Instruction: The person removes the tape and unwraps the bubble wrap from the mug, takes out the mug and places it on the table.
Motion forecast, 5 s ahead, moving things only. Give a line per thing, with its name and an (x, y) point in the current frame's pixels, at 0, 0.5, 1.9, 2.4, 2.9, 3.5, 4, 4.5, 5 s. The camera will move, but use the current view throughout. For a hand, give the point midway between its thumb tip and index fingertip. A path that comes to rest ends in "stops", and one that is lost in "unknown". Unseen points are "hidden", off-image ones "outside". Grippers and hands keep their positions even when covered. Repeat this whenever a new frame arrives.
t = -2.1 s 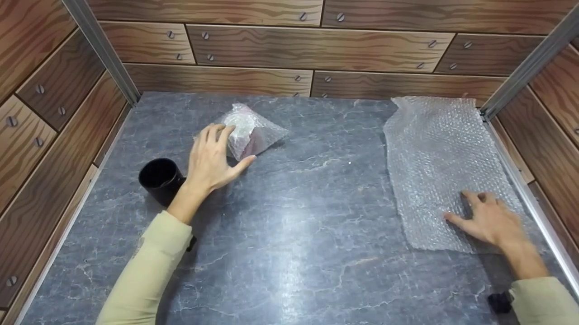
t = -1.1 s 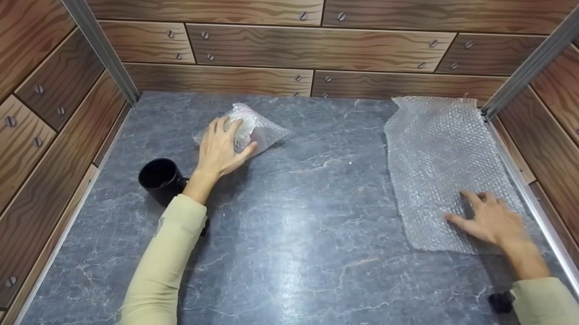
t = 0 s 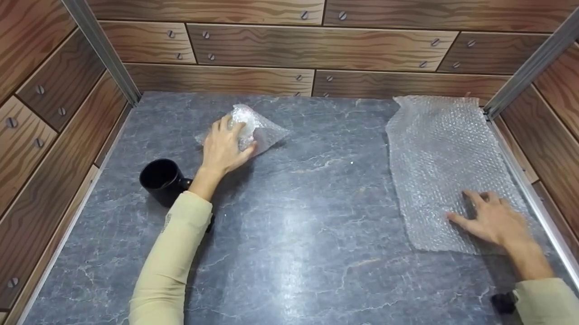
bubble-wrapped mug: (247, 132) (248, 132) (261, 142) (268, 146) (275, 151) (284, 156) (289, 161) (295, 165) (301, 170)
left hand: (260, 140) (259, 140) (271, 150) (277, 154) (284, 160) (292, 167) (297, 171) (302, 177) (307, 181)

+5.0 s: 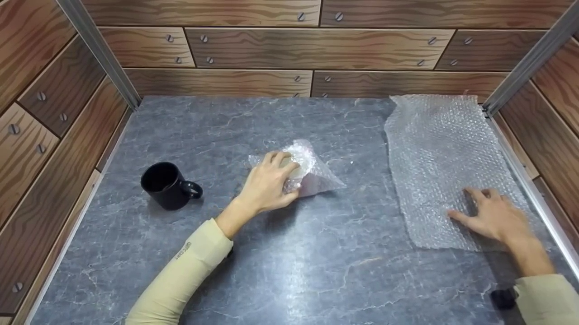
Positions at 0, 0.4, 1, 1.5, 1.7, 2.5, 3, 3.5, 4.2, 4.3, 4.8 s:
bubble-wrapped mug: (300, 171) (305, 174) (310, 179) (314, 184) (315, 186) (323, 191) (324, 192) stops
left hand: (306, 181) (310, 185) (316, 191) (320, 196) (322, 197) (329, 204) (330, 206) (330, 206) (337, 208) (337, 209) (336, 212)
right hand: (460, 201) (462, 201) (432, 193) (396, 188) (382, 188) (351, 187) (343, 186) (340, 186) (343, 190) stops

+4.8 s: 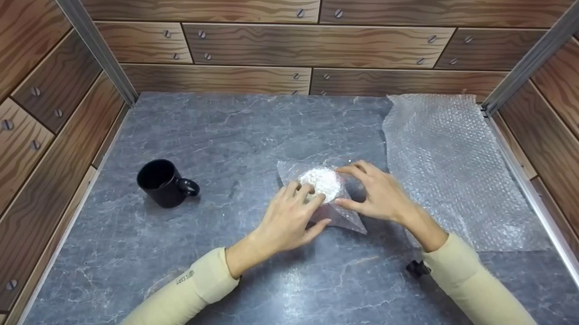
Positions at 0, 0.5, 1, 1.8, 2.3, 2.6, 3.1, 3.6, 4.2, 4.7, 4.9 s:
left hand: (333, 211) (331, 212) (331, 210) (331, 208) (331, 207) (330, 205) (329, 205) stops
right hand: (342, 190) (344, 193) (346, 195) (347, 201) (347, 204) (345, 206) (343, 208) (340, 208) (340, 206) (341, 205) (344, 203)

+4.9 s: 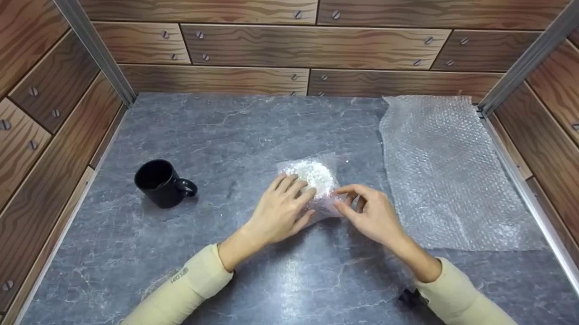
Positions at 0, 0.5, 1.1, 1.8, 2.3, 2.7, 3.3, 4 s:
right hand: (342, 203) (340, 198) (339, 198) (336, 196) (334, 197) (335, 197) (336, 197) (338, 190)

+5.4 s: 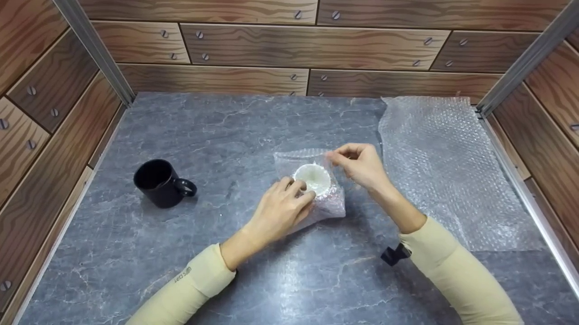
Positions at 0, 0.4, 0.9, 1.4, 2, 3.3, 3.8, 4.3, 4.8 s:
right hand: (335, 162) (334, 153) (333, 142) (332, 134) (327, 129) (340, 155) (338, 175) (339, 185) (335, 191)

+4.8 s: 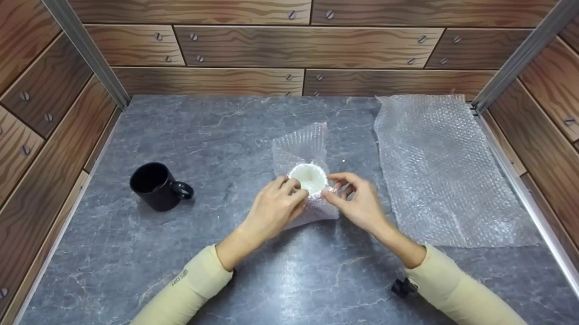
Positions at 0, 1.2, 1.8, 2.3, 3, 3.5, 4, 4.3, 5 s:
left hand: (313, 203) (308, 193) (301, 186) stops

